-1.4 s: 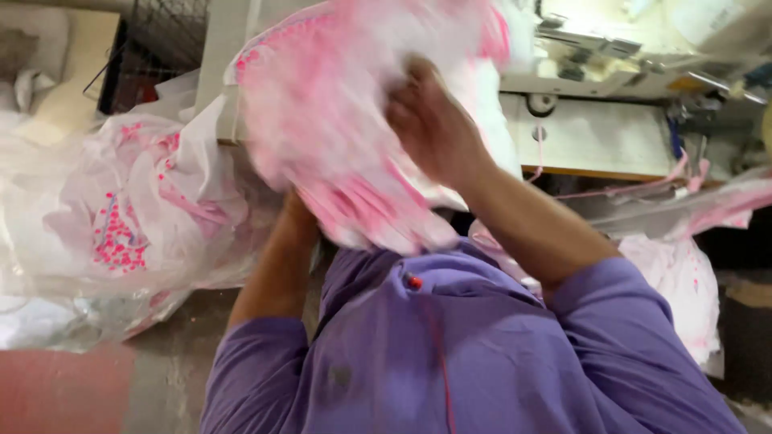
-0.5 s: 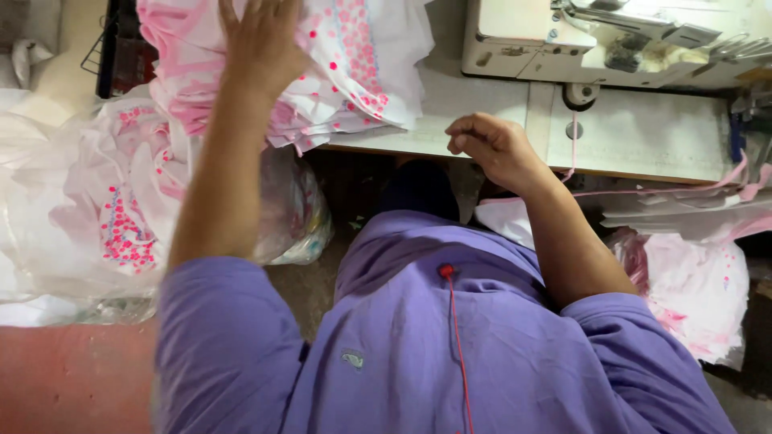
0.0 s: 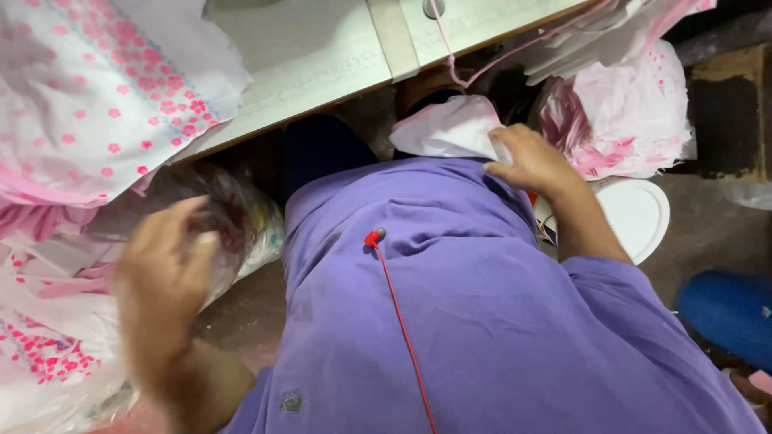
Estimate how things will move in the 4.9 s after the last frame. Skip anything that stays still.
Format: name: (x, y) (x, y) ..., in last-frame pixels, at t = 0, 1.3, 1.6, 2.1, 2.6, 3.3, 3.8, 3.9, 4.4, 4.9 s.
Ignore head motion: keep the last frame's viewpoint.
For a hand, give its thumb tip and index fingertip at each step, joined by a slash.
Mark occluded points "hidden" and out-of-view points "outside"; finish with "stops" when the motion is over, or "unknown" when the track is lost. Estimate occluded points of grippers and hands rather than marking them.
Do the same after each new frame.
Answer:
white garment with pink flowers: (449, 128) (156, 17) outside outside outside (221, 42) (243, 26) (252, 25) (276, 29) (216, 2)
left hand: (206, 237)/(204, 202) (148, 24)/outside outside (49, 124)/(33, 88) outside outside outside outside outside outside
right hand: (486, 169)/(490, 134) outside (190, 372)/(144, 352) (198, 114)/(185, 111) (177, 88)/(208, 83) outside outside outside outside outside

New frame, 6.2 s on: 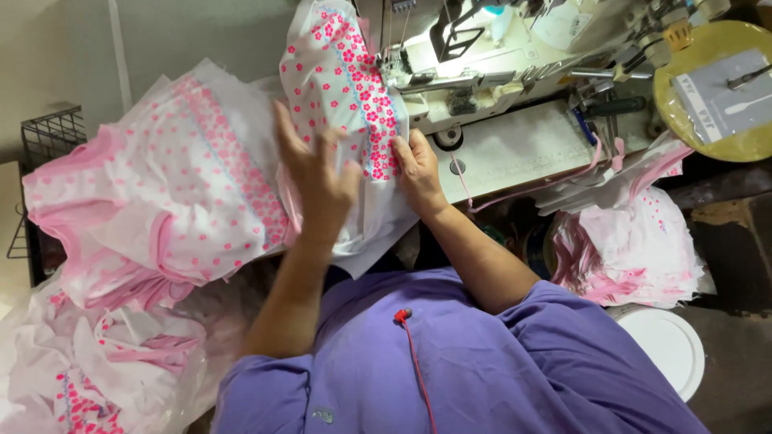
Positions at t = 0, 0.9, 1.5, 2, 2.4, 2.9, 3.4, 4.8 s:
white garment with pink flowers: (350, 121) (346, 142) (352, 124) (353, 119) (350, 139) (343, 113) (338, 65) (268, 33)
left hand: (348, 162)/(340, 137) (335, 190)/(344, 174) (306, 117)/(315, 101) (336, 187)/(313, 122) (331, 214)/(349, 177) (310, 139)/(327, 121) (391, 131)/(400, 103) (291, 237)/(284, 227)
right hand: (402, 137)/(401, 149) (402, 130)/(403, 146) (402, 131)/(417, 151) (408, 149)/(407, 141) (420, 151)/(423, 140) (407, 138)/(405, 146) (399, 129)/(403, 148) (313, 206)/(279, 202)

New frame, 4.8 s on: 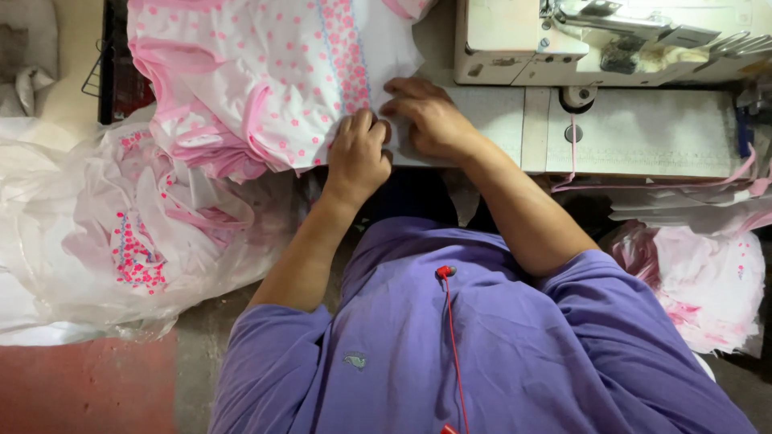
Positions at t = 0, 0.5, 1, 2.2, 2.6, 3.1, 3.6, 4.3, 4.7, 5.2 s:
white garment with pink flowers: (277, 66) (296, 78) (420, 371) (457, 128) (435, 97) (452, 55) (493, 53) (488, 43) (506, 35) (492, 21)
left hand: (380, 154)/(379, 141) (350, 145)/(355, 109) (349, 276)/(330, 264) (541, 36)/(549, 27) (558, 55)/(566, 2) (543, 44)/outside outside (464, 127)/(479, 113) (491, 62)/(509, 38) outside
right hand: (415, 128)/(384, 112) (403, 116)/(389, 101) unknown

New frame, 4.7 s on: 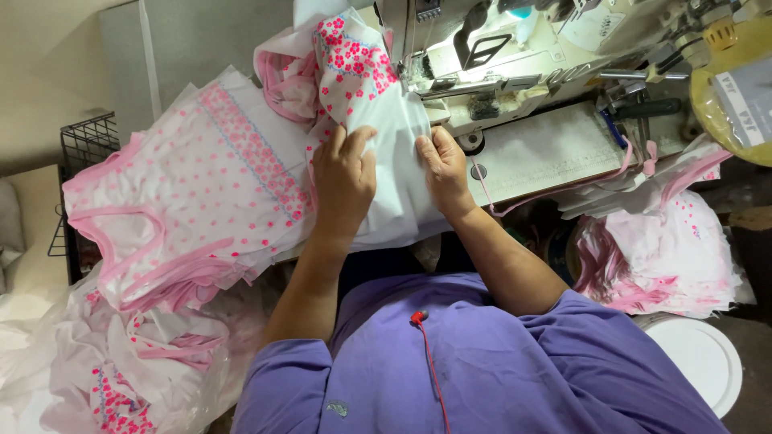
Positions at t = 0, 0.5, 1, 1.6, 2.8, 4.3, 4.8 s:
white garment with pink flowers: (376, 127) (364, 116) (347, 84) (322, 71) stops
white garment with pink flowers: (191, 184) (191, 184) (191, 184) (191, 184) (191, 189) (371, 198) (333, 190)
left hand: (368, 154)/(374, 133) (329, 80)/(341, 66) (425, 148)/(426, 117) (393, 174)/(391, 169) (273, 212)/(265, 212) (385, 111)/(402, 104) (418, 139)/(408, 99)
right hand: (421, 136)/(418, 147) (418, 137)/(423, 154) (419, 133)/(425, 155) (435, 140)/(429, 153) (307, 208)/(273, 188) (424, 138)/(415, 145) (422, 159)/(415, 171)

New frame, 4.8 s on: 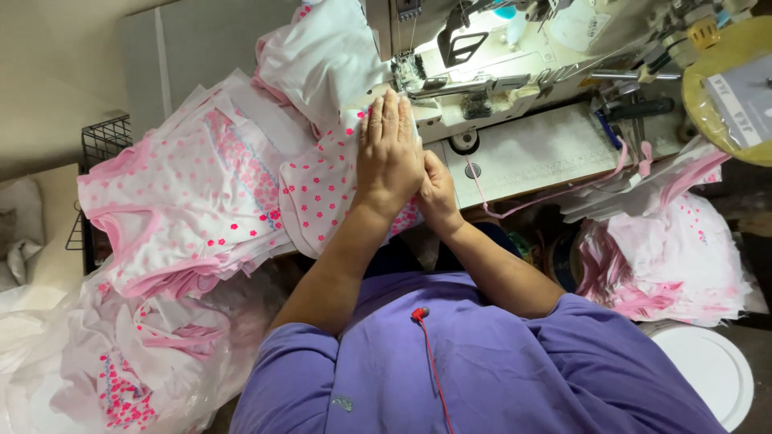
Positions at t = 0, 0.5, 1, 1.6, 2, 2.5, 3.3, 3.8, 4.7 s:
white garment with pink flowers: (332, 187) (347, 163) (382, 150) (364, 136) (362, 140) (372, 142) (362, 102) (345, 69) (288, 49)
left hand: (413, 138)/(402, 100) (410, 142)/(400, 115) (382, 86)/(370, 50) (366, 219)/(373, 217) (363, 201)/(371, 193) (349, 159)/(361, 143) (326, 71)/(331, 55) (402, 126)/(411, 103) (286, 216)/(283, 211)
right hand: (418, 158)/(411, 170) (415, 139)/(412, 147) (410, 143)/(418, 157) (416, 153)/(412, 163) (417, 137)/(415, 149) (419, 138)/(416, 148) (416, 137)/(420, 156) (416, 134)/(425, 159) (348, 201)/(330, 179)

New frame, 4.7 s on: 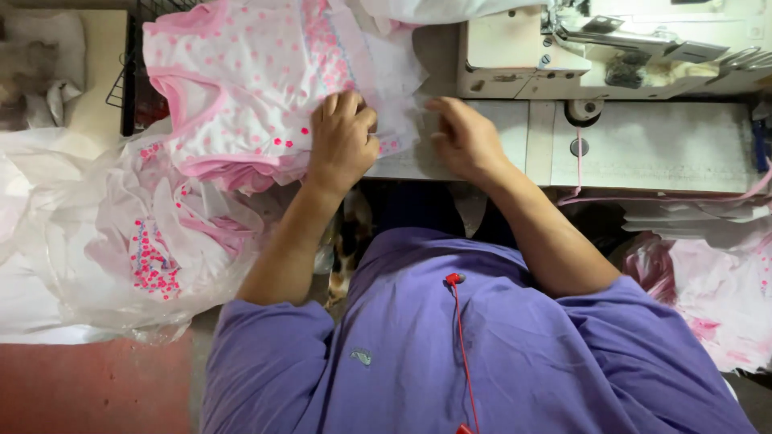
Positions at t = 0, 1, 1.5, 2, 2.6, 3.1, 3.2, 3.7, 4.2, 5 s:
white garment with pink flowers: (277, 78) (460, 149) (492, 144) (447, 117) (501, 99) (502, 82) (506, 70) (507, 59) (512, 66) (508, 37)
left hand: (368, 135)/(367, 128) (518, 54)/outside (532, 38)/(561, 40) (552, 93)/(566, 36) (543, 66)/(550, 18) outside outside (452, 152)/(469, 145) (475, 116)/(501, 94) outside
right hand: (440, 138)/(430, 107) (531, 61)/(540, 22) (569, 75)/(551, 89) (542, 101)/(527, 111) (544, 86)/(539, 104) (540, 89)/(546, 115) (541, 88)/(545, 113) (546, 84)/(534, 102) (547, 85)/(537, 99) (550, 84)/(545, 106)

